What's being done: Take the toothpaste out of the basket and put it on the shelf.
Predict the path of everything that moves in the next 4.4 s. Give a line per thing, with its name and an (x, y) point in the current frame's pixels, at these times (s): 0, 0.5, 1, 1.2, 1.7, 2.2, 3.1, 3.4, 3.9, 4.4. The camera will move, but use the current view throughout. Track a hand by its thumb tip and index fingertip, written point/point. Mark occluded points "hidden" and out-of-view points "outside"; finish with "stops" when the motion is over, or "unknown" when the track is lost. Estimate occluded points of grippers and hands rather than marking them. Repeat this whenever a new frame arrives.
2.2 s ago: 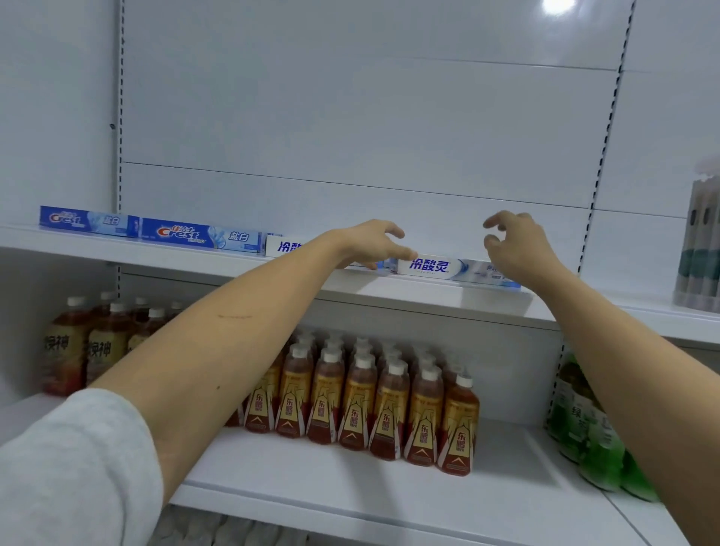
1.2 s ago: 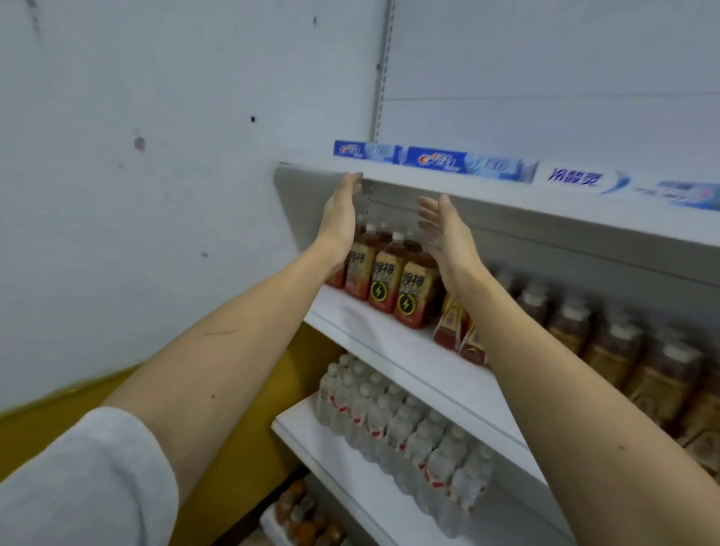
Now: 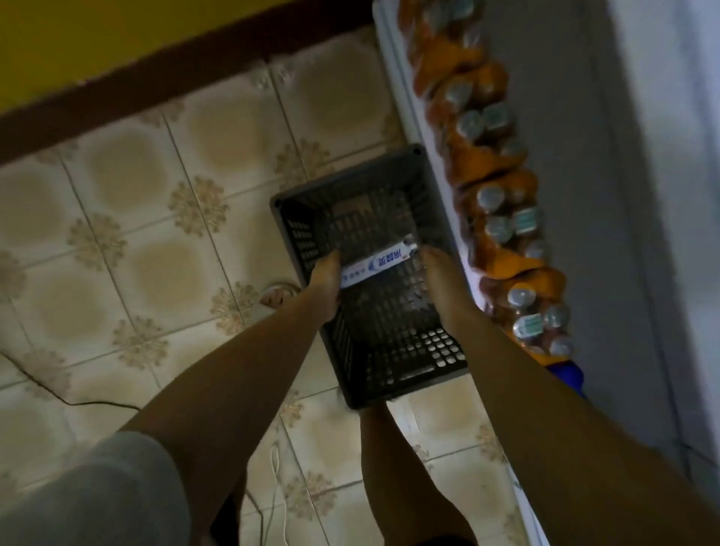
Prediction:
white Lengsuanling toothpaste box: (376, 262) (375, 262) (376, 260) (378, 265) (384, 263) (400, 273) hidden hidden hidden hidden
left hand: (343, 251)/(359, 261) (349, 269)/(332, 274) (361, 286)/(343, 271) (361, 291)/(347, 272) (364, 292)/(352, 272) (369, 259)/(369, 223) unknown
right hand: (420, 249)/(406, 259) (399, 265)/(412, 241) (406, 257)/(407, 242) (402, 256)/(403, 247) (406, 248)/(405, 243) (396, 192)/(387, 183) unknown

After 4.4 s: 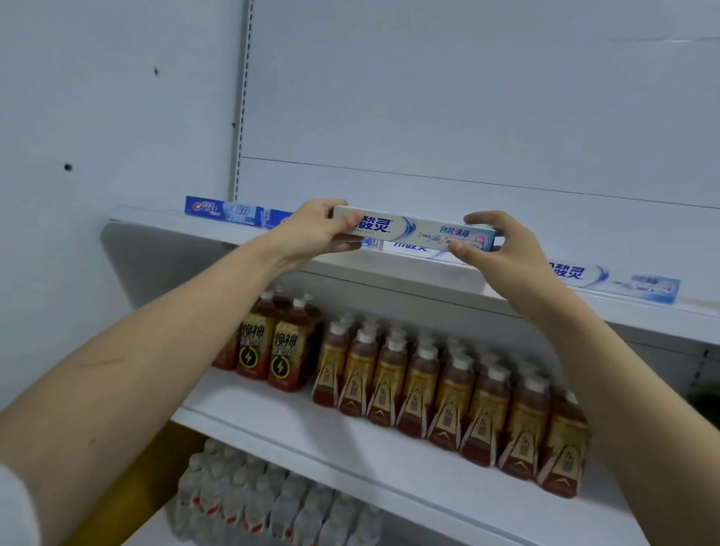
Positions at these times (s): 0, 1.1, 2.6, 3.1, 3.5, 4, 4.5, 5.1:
white Lengsuanling toothpaste box: (414, 231) (429, 257) (502, 273) stops
blue Crest toothpaste box: (223, 211) (223, 211) (223, 211) (223, 211) (217, 208) (244, 214) stops
left hand: (360, 220)/(355, 220) (388, 242)/(374, 226) (148, 151)/(171, 177) (156, 176)/(157, 171) (188, 213)/(198, 186) (227, 216)/(244, 201) (245, 178)/(238, 204) (246, 184)/(241, 208)
right hand: (455, 242)/(466, 220) (466, 268)/(482, 238) (242, 175)/(258, 190) (217, 187)/(239, 184) (236, 213)/(259, 196) (261, 218)/(280, 213) (265, 196)/(293, 203) (278, 202)/(301, 207)

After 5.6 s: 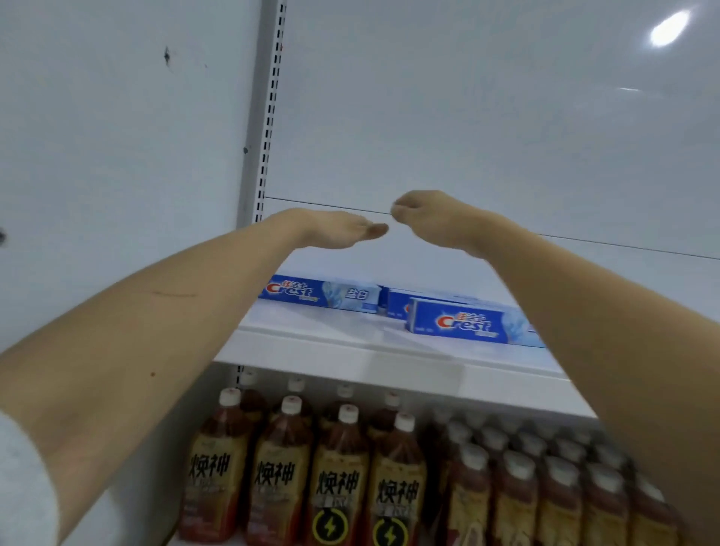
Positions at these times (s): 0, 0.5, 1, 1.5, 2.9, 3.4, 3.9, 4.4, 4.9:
blue Crest toothpaste box: (489, 323) (477, 323) (454, 311) (449, 310) stops
left hand: (398, 225)/(384, 230) (475, 335)/(455, 299) (425, 319)/(425, 289) (399, 270)/(356, 281) (349, 265)/(306, 267) unknown
right hand: (399, 212)/(402, 211) (547, 350)/(510, 304) (509, 318)/(508, 312) (452, 281)/(484, 290) (467, 298)/(480, 304) unknown

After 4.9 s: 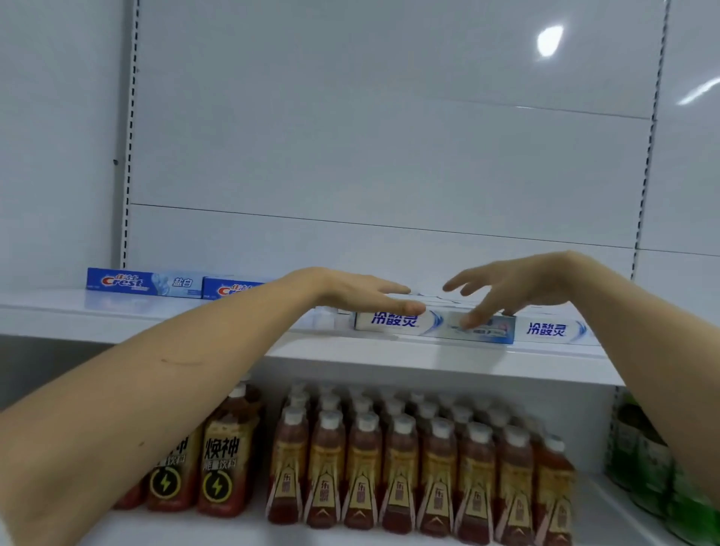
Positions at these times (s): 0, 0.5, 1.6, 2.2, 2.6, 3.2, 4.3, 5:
white Lengsuanling toothpaste box: (434, 323) (400, 310) (396, 313) (396, 313) (396, 313) (391, 310) (372, 309) (382, 306)
left hand: (421, 308)/(408, 289) (398, 317)/(387, 291) (329, 278)/(299, 279) (332, 279)/(301, 282) (327, 261)/(318, 271) (325, 302)/(322, 306) (332, 301)/(321, 299) (551, 308)/(507, 289)
right hand: (460, 327)/(442, 292) (425, 322)/(417, 298) (393, 288)/(414, 287) (390, 286)/(409, 287) (408, 255)/(417, 257) (417, 295)/(428, 306) (409, 288)/(418, 298) (630, 272)/(625, 292)

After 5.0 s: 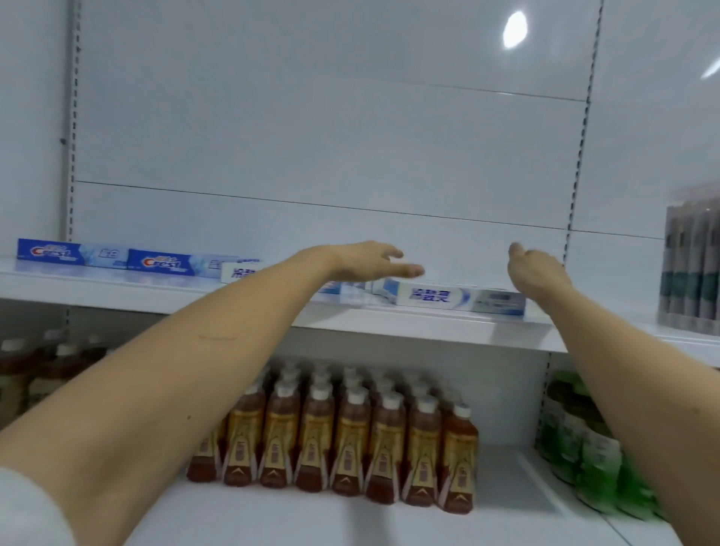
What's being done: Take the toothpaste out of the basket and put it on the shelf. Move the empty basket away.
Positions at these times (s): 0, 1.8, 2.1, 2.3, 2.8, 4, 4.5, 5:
white Lengsuanling toothpaste box: (461, 299) hidden (402, 291) (398, 288) (398, 288) hidden hidden hidden

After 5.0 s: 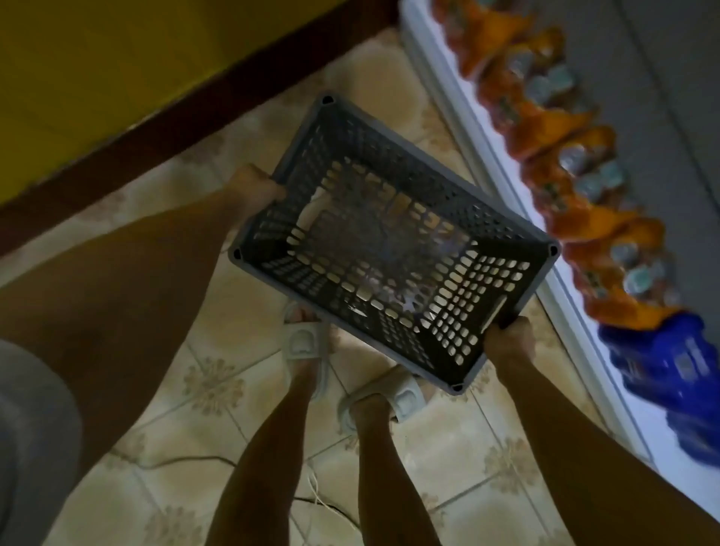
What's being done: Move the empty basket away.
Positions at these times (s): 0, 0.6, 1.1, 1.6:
black plastic basket: (388, 244) (134, 343) (74, 477) (76, 507)
left hand: (286, 192)/(275, 189) (68, 465)/(49, 474) outside outside
right hand: (487, 323)/(501, 325) (188, 252)/(192, 235) (22, 387)/(19, 374) outside

